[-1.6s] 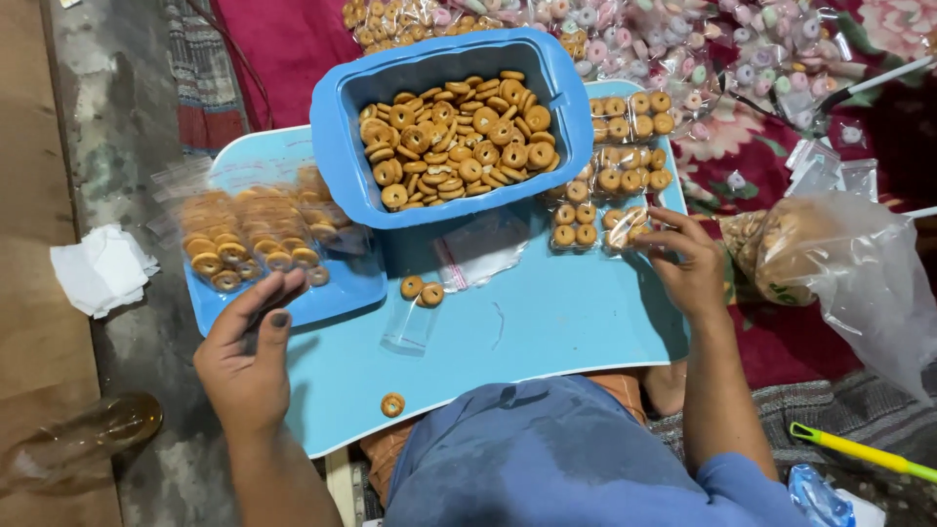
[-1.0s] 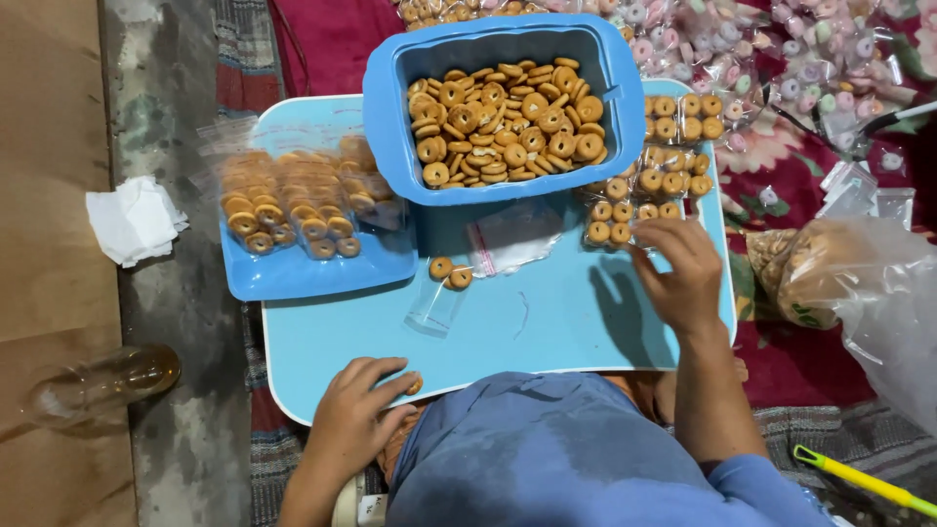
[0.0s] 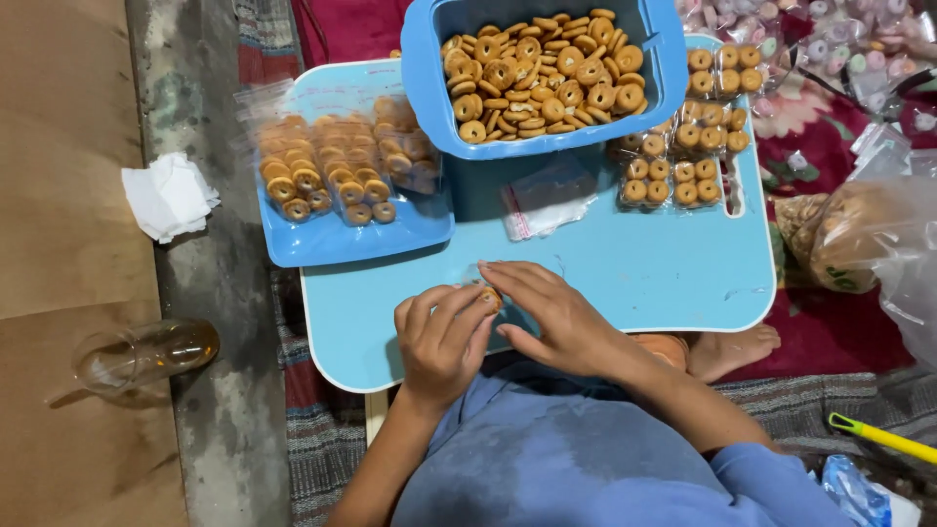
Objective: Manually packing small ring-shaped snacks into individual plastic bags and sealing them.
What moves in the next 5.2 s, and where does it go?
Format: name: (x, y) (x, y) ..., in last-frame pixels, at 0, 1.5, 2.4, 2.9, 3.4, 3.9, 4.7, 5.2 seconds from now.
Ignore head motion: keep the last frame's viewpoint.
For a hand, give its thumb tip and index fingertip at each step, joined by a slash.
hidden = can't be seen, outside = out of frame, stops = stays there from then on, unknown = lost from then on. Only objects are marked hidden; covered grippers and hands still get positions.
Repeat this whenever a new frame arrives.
small clear bag of ring biscuits: (488, 293) (508, 258) (545, 250) (546, 239) (553, 252) (553, 245) (549, 229) (544, 225)
single ring biscuit: (490, 297) hidden hidden hidden (591, 194) (575, 210) hidden hidden
left hand: (492, 307)/(493, 300) (523, 275)/(518, 228) (558, 245)/(557, 235) (560, 243)/(555, 208) (569, 255)/(573, 233) (569, 245)/(570, 227) (572, 237)/(572, 206) (553, 221)/(552, 206)
right hand: (497, 326)/(480, 274) (526, 254)/(511, 229) (569, 242)/(562, 229) (568, 245)/(576, 229) (596, 207)/(592, 209) (591, 216)/(580, 215) (576, 197)/(575, 202) (570, 218)/(564, 182)

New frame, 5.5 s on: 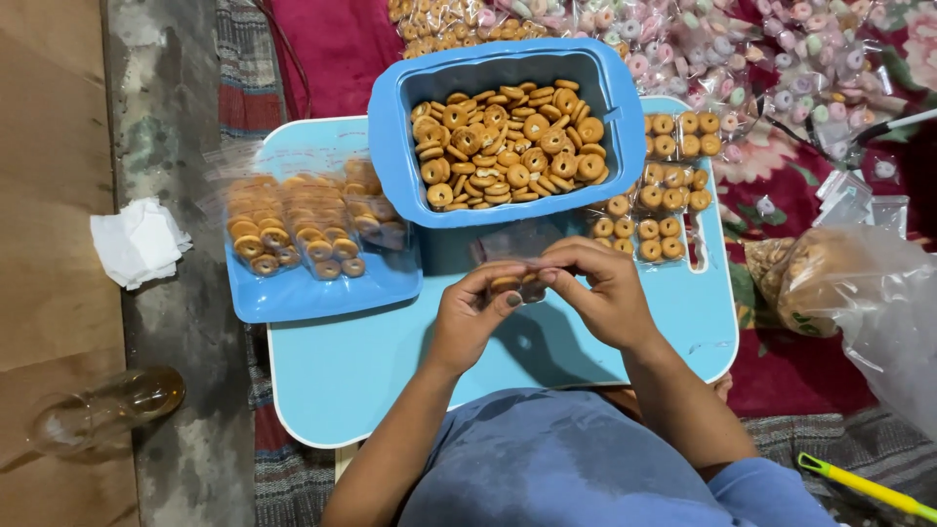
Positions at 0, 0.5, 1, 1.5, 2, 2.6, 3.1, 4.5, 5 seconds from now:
small clear bag of ring biscuits: (517, 283) (518, 304) (523, 291) (525, 301) (528, 318) (540, 314) (534, 312) (511, 296) (519, 291)
left hand: (528, 290)/(528, 265) (513, 281)/(515, 277) (513, 288)/(529, 287) (508, 287)/(519, 286) (518, 300)/(530, 300) (527, 308)/(540, 308) (528, 301)/(537, 297) (468, 267)/(484, 259) (481, 269)/(488, 256)
right hand: (538, 273)/(532, 266) (526, 262)/(523, 265) (552, 262)/(545, 274) (638, 269)/(639, 265) (541, 289)/(547, 290) (560, 282)/(562, 290) (554, 292)/(549, 287) (917, 262)/(918, 253) unknown

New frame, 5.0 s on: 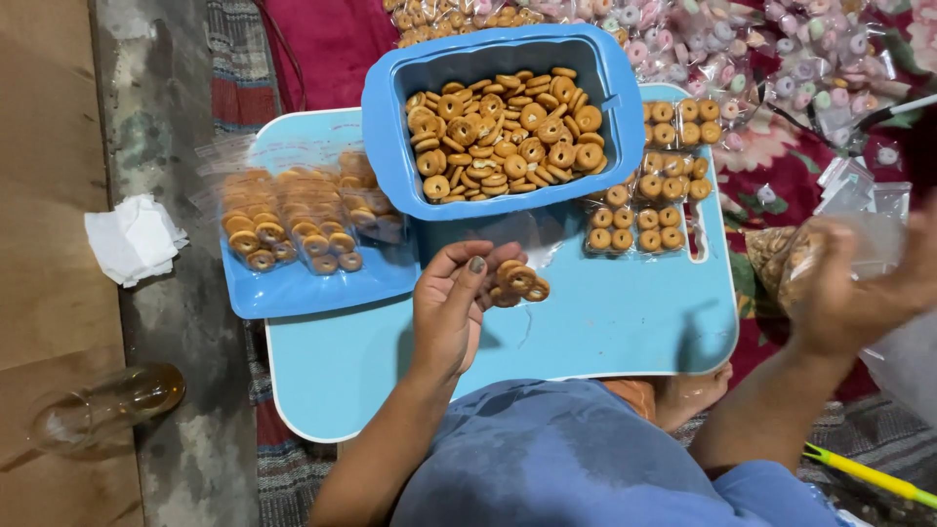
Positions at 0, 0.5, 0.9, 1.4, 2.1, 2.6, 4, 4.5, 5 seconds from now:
small clear bag of ring biscuits: (517, 283) (524, 270) (508, 271) (490, 273) (497, 267) (516, 274) (538, 293) (549, 308) (547, 304)
left hand: (478, 261)/(485, 247) (521, 289)/(502, 246) (512, 277)/(489, 235) (492, 274)/(470, 240) (481, 268)/(474, 230) (515, 276)/(512, 249) (496, 284)/(515, 277) (511, 302)/(539, 313) (538, 320)/(528, 300)

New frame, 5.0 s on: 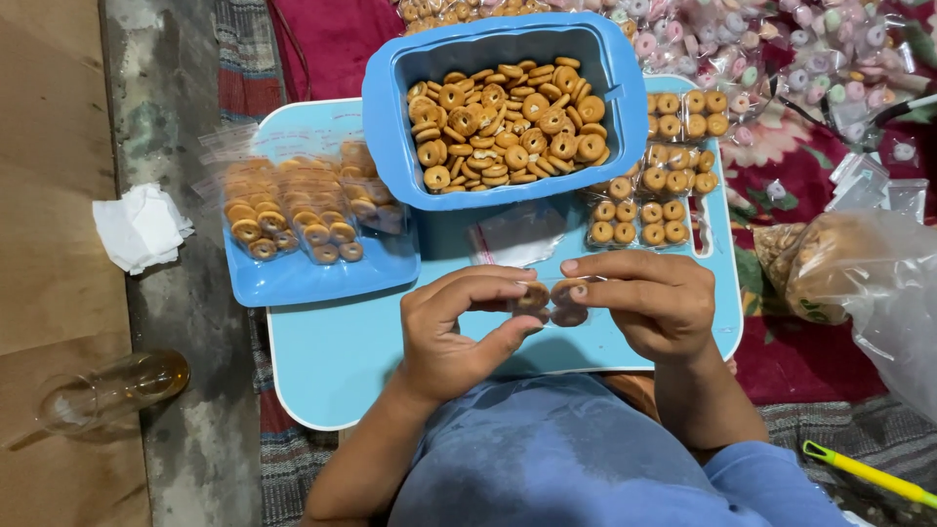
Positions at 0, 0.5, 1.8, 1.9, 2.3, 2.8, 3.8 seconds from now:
small clear bag of ring biscuits: (549, 299) (547, 293) (661, 239) stops
light blue lap table: (501, 246) (501, 246) (482, 239) (485, 237) (496, 243) (495, 252) (478, 242)
left hand: (532, 311)/(522, 291) (536, 302)/(519, 263) (269, 347)/(270, 350) (269, 346)/(276, 385) (272, 349)/(297, 365) (270, 355)/(291, 357) (287, 342)/(284, 341)
right hand: (605, 271)/(567, 302) (558, 303)/(559, 268) (738, 284)/(723, 309) (737, 282)/(727, 308) (743, 284)/(723, 298) (739, 292)/(728, 299) (735, 295)/(719, 318)

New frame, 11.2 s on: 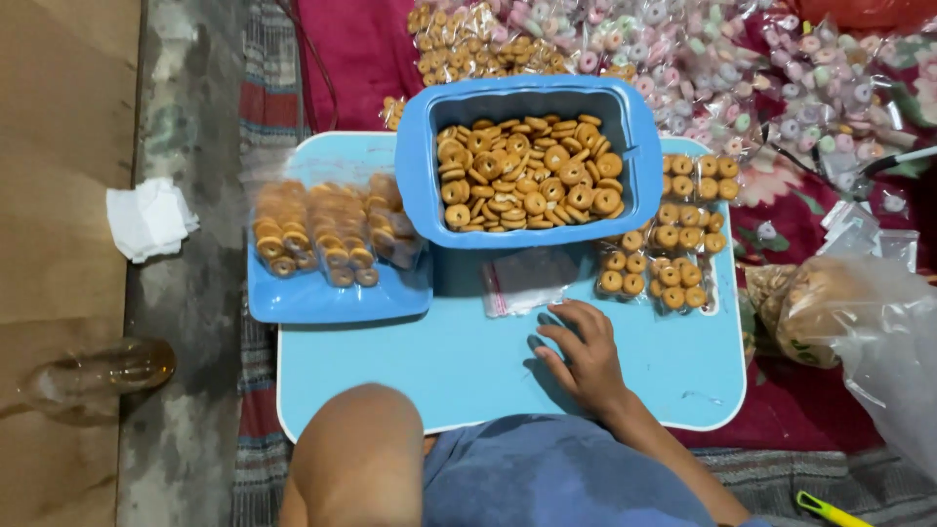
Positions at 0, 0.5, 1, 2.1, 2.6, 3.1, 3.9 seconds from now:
left hand: (837, 471)/(782, 402) (533, 345)/(535, 333) (288, 364)/(266, 364) (284, 320)/(297, 338) (280, 321)/(296, 347) (300, 318)/(287, 303) (405, 240)/(410, 234)
right hand: (536, 348)/(538, 330) (539, 334)/(551, 343) (747, 274)/(739, 273) (731, 276)/(721, 265) (727, 278)/(720, 265) (732, 274)/(743, 253) (832, 312)/(825, 304)

